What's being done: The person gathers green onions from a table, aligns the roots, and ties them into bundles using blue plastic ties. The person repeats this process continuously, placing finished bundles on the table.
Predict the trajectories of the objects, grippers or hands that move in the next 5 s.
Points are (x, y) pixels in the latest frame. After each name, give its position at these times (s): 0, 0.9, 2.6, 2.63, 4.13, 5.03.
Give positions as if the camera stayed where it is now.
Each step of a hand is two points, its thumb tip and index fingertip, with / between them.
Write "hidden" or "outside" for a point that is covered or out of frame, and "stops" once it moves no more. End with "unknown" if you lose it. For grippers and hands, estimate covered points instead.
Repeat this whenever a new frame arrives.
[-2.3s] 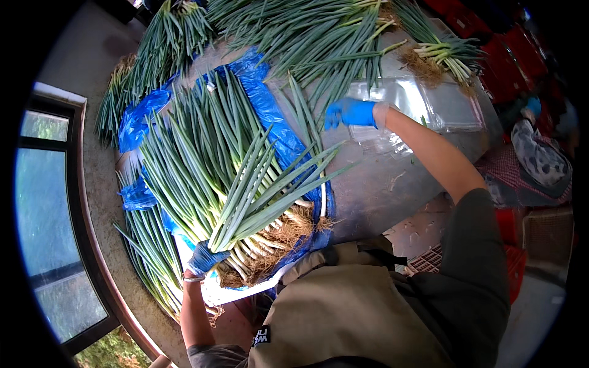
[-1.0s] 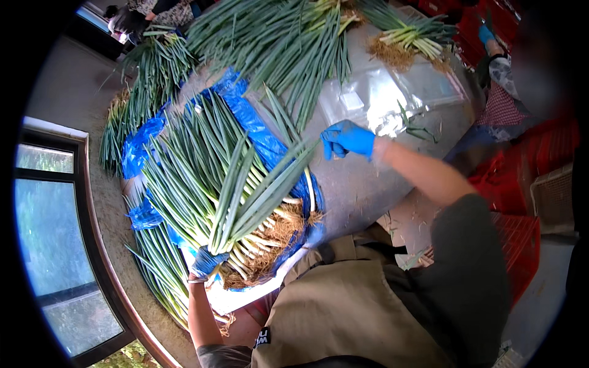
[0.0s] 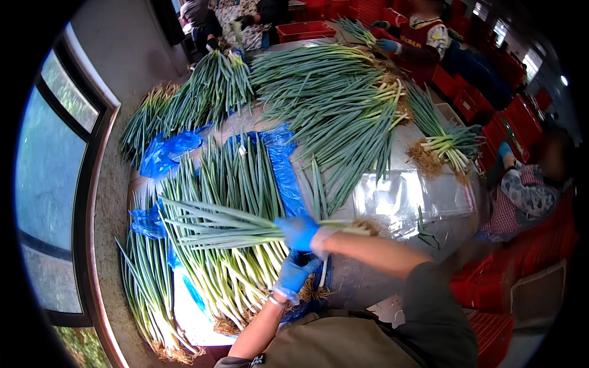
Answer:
single green onion: (321, 210) (321, 224) (364, 220) (370, 214) hidden hidden
left hand: (315, 261)/(311, 247) (214, 305)/(218, 300) (278, 275)/(275, 279) (267, 283)/(266, 286) (236, 317)/(223, 317) (233, 316)/(221, 318)
right hand: (286, 237)/(284, 232) (316, 242)/(327, 238) (372, 229)/(363, 231) (375, 226)/(366, 227) (310, 160)/(313, 162) (326, 169)/(325, 168)

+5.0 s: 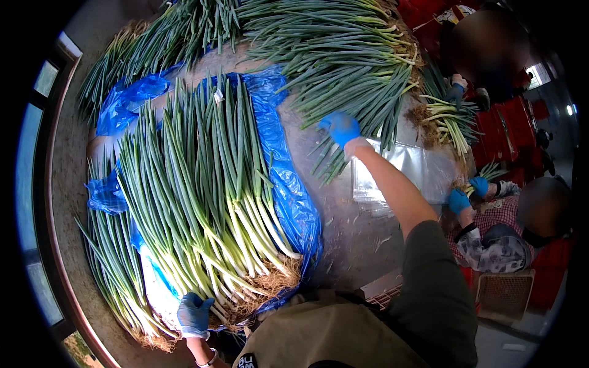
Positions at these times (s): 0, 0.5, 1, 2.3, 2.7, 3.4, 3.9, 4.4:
bunch of green onions: hidden hidden hidden (251, 158) (296, 166) (223, 209) (218, 227) (234, 221)
left hand: (211, 301)/(199, 305) (212, 302)/(199, 305) (210, 298)/(198, 302) (268, 288)/(264, 276) (286, 299)/(283, 278) (238, 251)/(243, 237) (252, 242)/(258, 231) (275, 239)/(273, 232)
right hand: (323, 127)/(322, 126) (338, 111)/(337, 111) (341, 112)/(340, 114) (267, 197)/(272, 186) (299, 192)/(294, 189) (251, 244)/(241, 230) (258, 274)/(262, 255) (237, 221)/(238, 202)

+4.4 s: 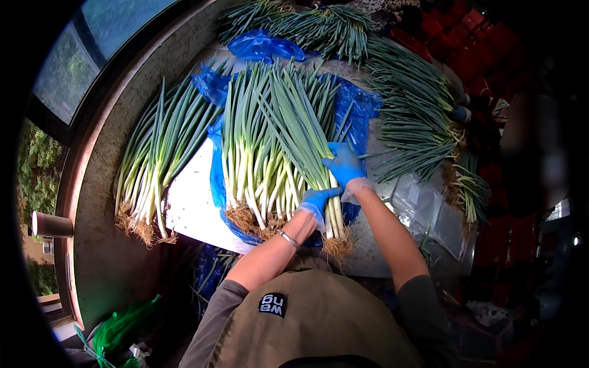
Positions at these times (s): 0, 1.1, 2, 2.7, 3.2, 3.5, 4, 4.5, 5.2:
long green onion leaf: hidden hidden hidden (322, 113) (350, 111) (377, 96) hidden hidden hidden
left hand: (338, 189)/(335, 187) (338, 182)/(345, 178) (348, 186)/(344, 178) (347, 179)/(349, 180) (342, 170)/(344, 176) (342, 177)/(343, 180) (350, 182)/(346, 177) stops
right hand: (323, 158)/(328, 150) (332, 156)/(330, 152) (315, 156)/(324, 143) (322, 144)/(329, 151) (349, 154)/(348, 160) (368, 108)/(364, 110) (335, 130)/(338, 131) (337, 153)/(338, 157) (369, 137)/(363, 129)

